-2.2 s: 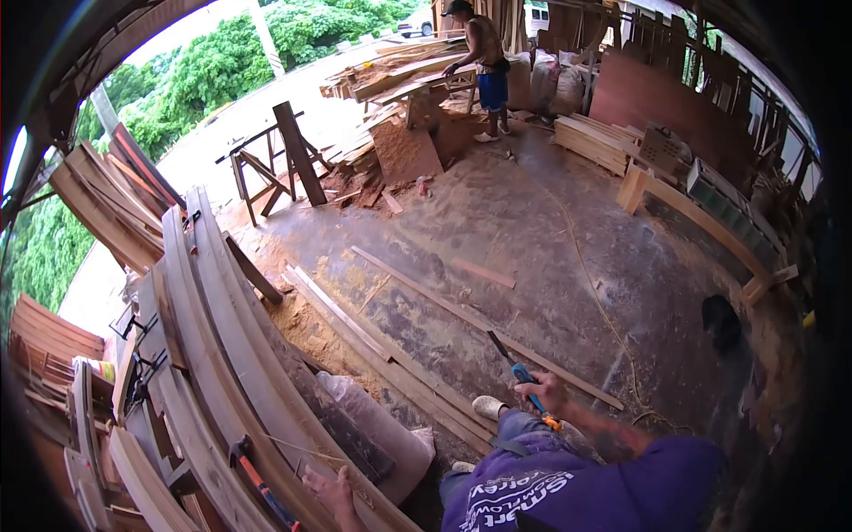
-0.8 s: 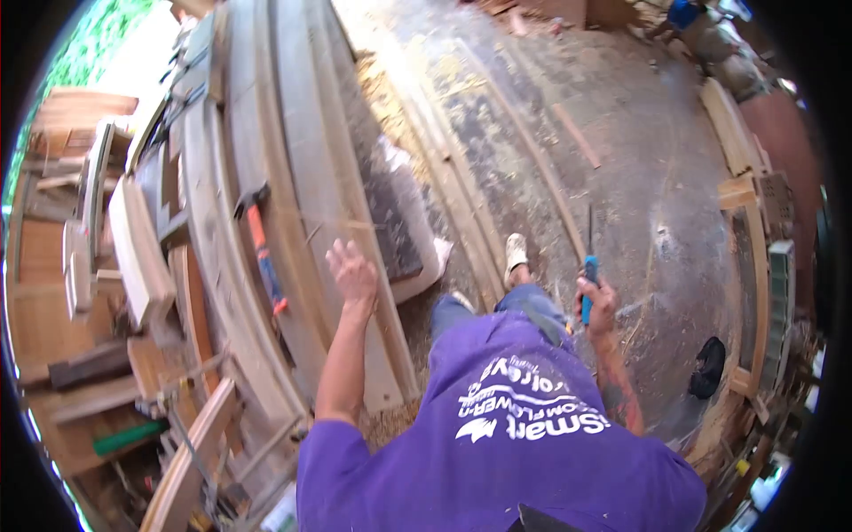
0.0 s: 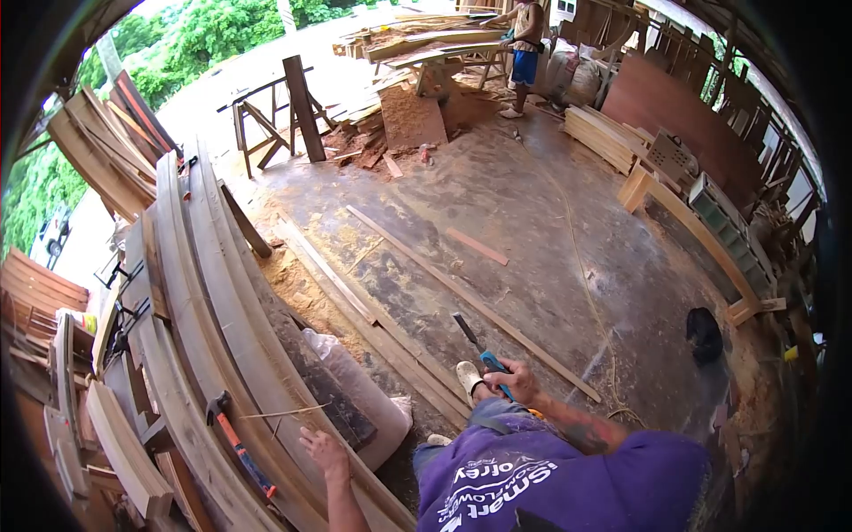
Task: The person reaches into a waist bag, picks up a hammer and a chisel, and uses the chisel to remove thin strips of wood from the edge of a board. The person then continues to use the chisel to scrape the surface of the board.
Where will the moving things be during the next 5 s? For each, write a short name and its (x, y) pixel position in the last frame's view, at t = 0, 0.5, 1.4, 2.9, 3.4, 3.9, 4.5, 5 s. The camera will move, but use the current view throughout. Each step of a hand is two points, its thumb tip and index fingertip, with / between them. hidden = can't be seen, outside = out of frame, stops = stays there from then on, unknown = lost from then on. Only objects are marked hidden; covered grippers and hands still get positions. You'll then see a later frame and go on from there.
chisel with blue handle: (485, 356) (495, 363) (485, 358) (401, 375) (398, 377) (447, 340) (457, 356) (434, 310)
left hand: (330, 444)/(318, 436) (333, 444)/(316, 435) (335, 442)/(321, 437) (320, 440)/(294, 442) (320, 436)/(294, 441) (375, 435)/(370, 441) (389, 449)/(383, 451) (370, 406)/(370, 418)
right hand: (488, 376)/(488, 376) (497, 382)/(499, 385) (487, 378)/(490, 379) (415, 392)/(413, 382) (406, 398)/(415, 396) (460, 355)/(470, 351) (466, 368)/(478, 363) (457, 313)/(460, 314)

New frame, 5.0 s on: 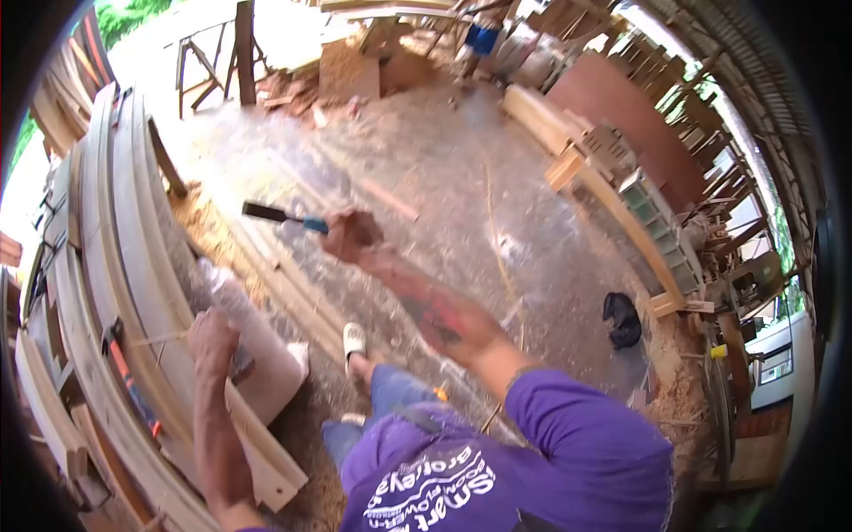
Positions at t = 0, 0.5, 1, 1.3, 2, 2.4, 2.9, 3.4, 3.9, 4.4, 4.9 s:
chisel with blue handle: (306, 222) (398, 329) (373, 360) (416, 360) (360, 393) (341, 400) (303, 385) (276, 419) (271, 413) (259, 426) (226, 403)
left hand: (232, 319)/(232, 333) (276, 442)/(267, 447) (245, 405)/(231, 401) (248, 399)/(237, 394) (223, 411)/(202, 400) (198, 404)/(181, 400) (199, 401)/(180, 396) (194, 406)/(180, 410) stops
right hand: (330, 227)/(334, 229) (403, 334)/(413, 329) (369, 383)/(378, 379) (407, 372)/(422, 366) (361, 410)/(369, 396) (348, 416)/(356, 403) (318, 403)/(306, 374) (287, 431)/(290, 420) (278, 421)/(285, 412) (269, 438)/(271, 434) (239, 420)/(237, 405)

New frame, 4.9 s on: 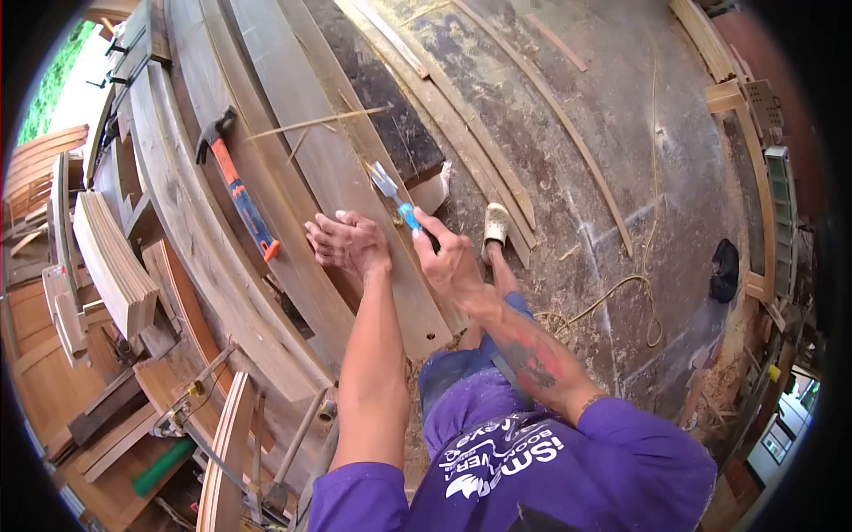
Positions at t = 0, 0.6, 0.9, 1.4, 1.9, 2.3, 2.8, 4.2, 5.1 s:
chisel with blue handle: (405, 210) (426, 246) (415, 195) (408, 199) (413, 214) (415, 211) (416, 211) (453, 288) (438, 272)
right hand: (423, 236)/(419, 214) (443, 268)/(441, 241) (436, 218)/(431, 195) (418, 224)/(422, 197) (422, 239)/(424, 212) (430, 235)/(427, 216) (428, 234)/(428, 214) (456, 309)/(459, 291) (447, 296)/(445, 273)

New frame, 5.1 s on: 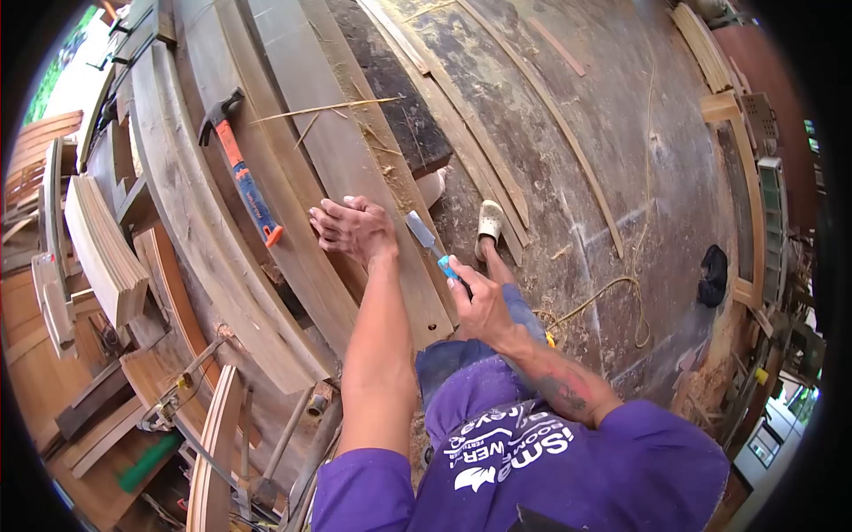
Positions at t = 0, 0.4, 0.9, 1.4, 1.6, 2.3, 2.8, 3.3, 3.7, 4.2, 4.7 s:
chisel with blue handle: (445, 262) (433, 239) (408, 189) (429, 210) (415, 203) (611, 197) (640, 221) (606, 225) (609, 219) (457, 275) (438, 246)
left hand: (350, 202)/(321, 203) (350, 201)/(321, 202) (351, 203)/(320, 203) (350, 201)/(321, 202) (348, 201)/(319, 203) (517, 247)/(493, 261) (489, 279)/(470, 283) (473, 296)/(460, 300) (481, 278)/(464, 283) (361, 229)/(336, 226) (361, 230)/(338, 228)
right hand: (453, 286)/(451, 262) (442, 261)/(439, 237) (416, 214)/(416, 192) (440, 231)/(438, 210) (423, 225)/(422, 202) (598, 233)/(600, 225) (623, 258)/(630, 254) (597, 264)/(601, 262) (596, 261)/(599, 243) (461, 294)/(461, 270) (441, 271)/(440, 246)

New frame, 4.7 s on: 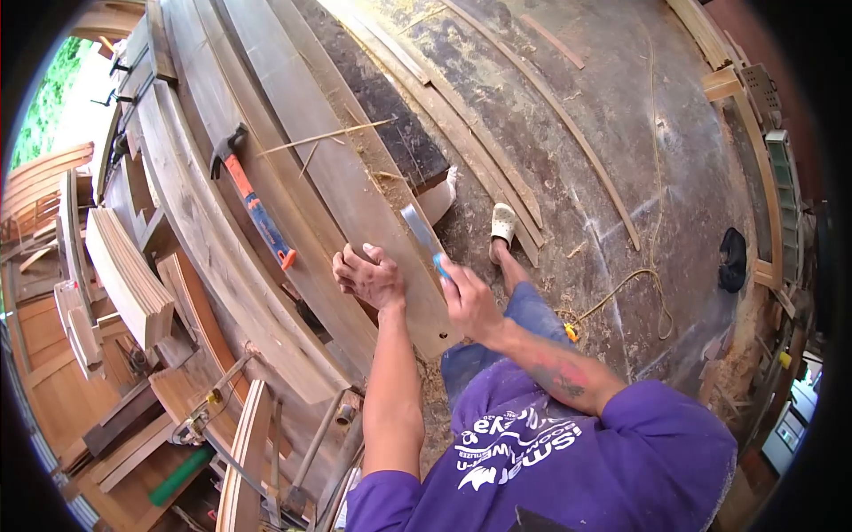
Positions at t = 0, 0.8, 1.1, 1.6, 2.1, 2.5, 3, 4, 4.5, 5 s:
chisel with blue handle: (439, 259) (420, 229) (408, 203) (407, 206) (384, 164) (434, 269) (413, 220) (419, 234) (414, 225) (409, 201)
right hand: (444, 282)/(441, 260) (430, 250)/(427, 229) (416, 225)/(411, 203) (410, 222)/(405, 198) (393, 192)/(391, 170) (443, 294)/(446, 271) (424, 242)/(426, 223) (423, 245)/(424, 222) (418, 243)/(420, 219) (420, 223)/(419, 211)

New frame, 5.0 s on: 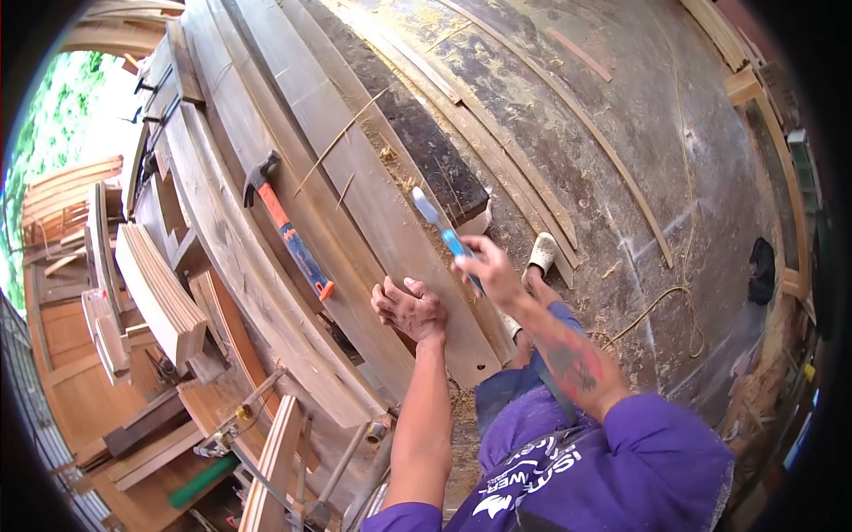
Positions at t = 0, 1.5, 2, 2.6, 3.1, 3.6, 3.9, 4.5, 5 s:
chisel with blue handle: (449, 235) (415, 199) (434, 229) (417, 201) (391, 162) (447, 254) (366, 117) (318, 46) (353, 104)
right hand: (460, 258)/(459, 245) (420, 214)/(421, 199) (437, 232)/(437, 211) (421, 206)/(427, 190) (398, 170)/(395, 163) (452, 264)/(453, 244) (369, 123)/(369, 110) (322, 51)/(321, 59) (351, 108)/(361, 99)

